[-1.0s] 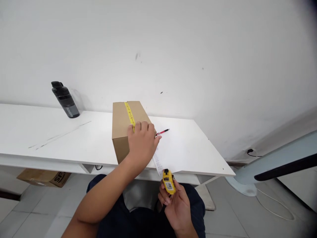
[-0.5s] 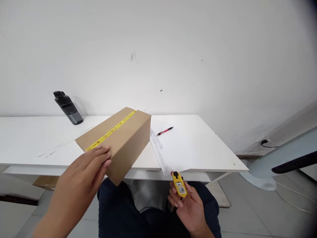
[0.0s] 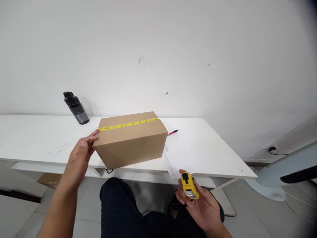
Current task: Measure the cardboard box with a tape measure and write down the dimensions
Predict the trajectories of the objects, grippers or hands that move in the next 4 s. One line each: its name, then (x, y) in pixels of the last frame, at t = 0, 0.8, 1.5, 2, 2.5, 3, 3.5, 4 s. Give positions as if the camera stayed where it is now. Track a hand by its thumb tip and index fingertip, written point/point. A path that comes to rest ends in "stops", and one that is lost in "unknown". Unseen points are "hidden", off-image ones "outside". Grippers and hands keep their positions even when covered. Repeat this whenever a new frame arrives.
yellow tape measure: (189, 185) (165, 175) (176, 120) (177, 121) (177, 121) (179, 127) (178, 183) (171, 191)
left hand: (85, 143)/(95, 140) (122, 182)/(133, 177) (92, 149)/(95, 138) (96, 150)/(95, 138) (95, 149)/(94, 142) (94, 146)/(94, 143) (137, 196)/(139, 203) (146, 212)/(144, 194)
right hand: (195, 182)/(184, 172) (164, 181)/(165, 160) (173, 123)/(176, 111) (175, 124)/(178, 112) (175, 125)/(177, 113) (176, 134)/(180, 118) (179, 190)/(180, 162) (174, 192)/(178, 163)

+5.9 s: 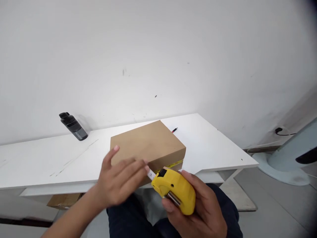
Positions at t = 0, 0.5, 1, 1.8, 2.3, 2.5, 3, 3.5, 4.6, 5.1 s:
cardboard box with yellow tape: (148, 149) (148, 149) (149, 154) (151, 155) (126, 124) stops
yellow tape measure: (174, 190) (165, 208) (154, 181) (153, 183) (145, 147) (151, 154) (159, 197) (180, 185) (157, 131) (156, 130)
white sheet of paper with notes: (191, 152) (191, 152) (191, 152) (191, 152) (191, 152) (191, 152) (191, 152) (191, 152) (169, 145) (172, 146)
left hand: (135, 168)/(146, 166) (129, 123)/(132, 126) (137, 128)/(135, 134) (138, 129)/(135, 135) (122, 101)/(122, 103) unknown
right hand: (166, 197)/(186, 174) (158, 206)/(169, 192) (150, 180)/(155, 166) (153, 180)/(154, 166) (145, 153)/(147, 140) (146, 156)/(151, 140) (151, 201)/(155, 178) (179, 187)/(174, 179) (181, 157)/(179, 151) (183, 129)/(178, 129)

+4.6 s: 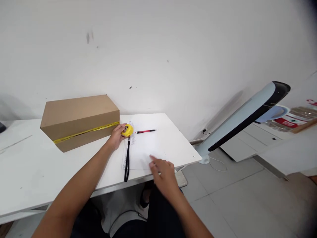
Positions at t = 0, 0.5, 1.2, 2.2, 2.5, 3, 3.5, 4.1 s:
red and black pen: (146, 132) (144, 132) (156, 135) (144, 140) stops
right hand: (150, 162)/(148, 154) (153, 130)/(147, 129) (147, 126)/(144, 133) (132, 141)/(139, 146) (132, 141)/(139, 146) stops

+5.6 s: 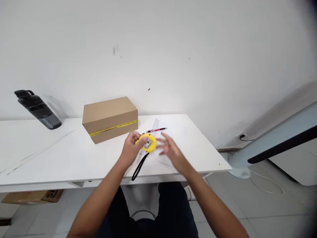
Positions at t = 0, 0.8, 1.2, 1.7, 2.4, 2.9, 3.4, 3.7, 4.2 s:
cardboard box with yellow tape: (110, 119) (115, 117) (110, 132) (103, 146) (103, 146) (103, 146) (102, 148) (102, 147) (90, 154)
yellow tape measure: (148, 142) (157, 231) (162, 227) (153, 225) (129, 194) (148, 121) (144, 125) (144, 125) (184, 184)
left hand: (149, 137)/(139, 140) (116, 124)/(111, 115) (107, 140)/(103, 126) outside/(145, 211) (60, 201)/(68, 196) (48, 164)/(56, 157) (67, 164)/(66, 155) (66, 163)/(66, 157) (124, 192)/(123, 197)
right hand: (159, 147)/(158, 133) outside/(148, 224) (162, 237)/(150, 215) (151, 236)/(140, 212) (129, 203)/(123, 186) (154, 116)/(150, 119) (149, 121)/(146, 122) (149, 122)/(147, 122) (191, 197)/(181, 174)

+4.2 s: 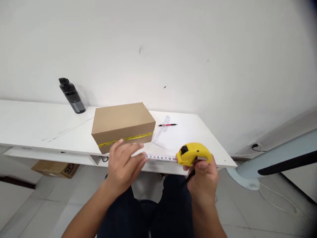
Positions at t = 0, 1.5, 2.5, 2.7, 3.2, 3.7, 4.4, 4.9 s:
cardboard box with yellow tape: (123, 126) (121, 144) (121, 146) (121, 146) (121, 146) (121, 146) (120, 147) (110, 136)
yellow tape measure: (194, 154) (173, 186) (173, 155) (174, 151) (155, 145) (153, 143) (152, 141) (138, 132)
left hand: (145, 157)/(145, 158) (89, 150)/(81, 131) (94, 115)/(93, 115) (95, 112)/(94, 111) (109, 120)/(108, 120) (111, 118)/(108, 123) (110, 122)/(108, 124) (96, 102)/(94, 106)
right hand: (198, 162)/(190, 152) (171, 182)/(164, 178) (163, 156)/(173, 150) (165, 153)/(173, 146) (148, 149)/(154, 141) (146, 146)/(152, 138) (146, 144)/(151, 136) (134, 135)/(139, 129)

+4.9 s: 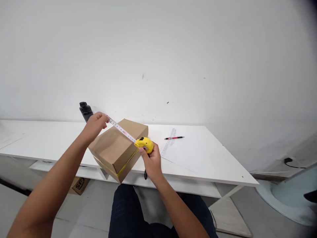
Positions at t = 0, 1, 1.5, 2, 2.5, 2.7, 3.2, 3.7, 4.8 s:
cardboard box with yellow tape: (119, 148) (119, 148) (129, 154) (146, 149) stops
yellow tape measure: (144, 145) (157, 132) (170, 130) (172, 147) (175, 177) (192, 176) (157, 163) (157, 152) (156, 152)
left hand: (109, 120)/(107, 122) (124, 190)/(98, 178) (105, 182)/(88, 164) (123, 150)/(117, 141) (155, 178)/(164, 176) (141, 137)/(145, 135) (138, 123)/(144, 123) (138, 132)/(145, 128) (142, 128)/(135, 129)
right hand: (141, 147)/(145, 142) (155, 130)/(154, 132) (164, 130)/(165, 130) unknown

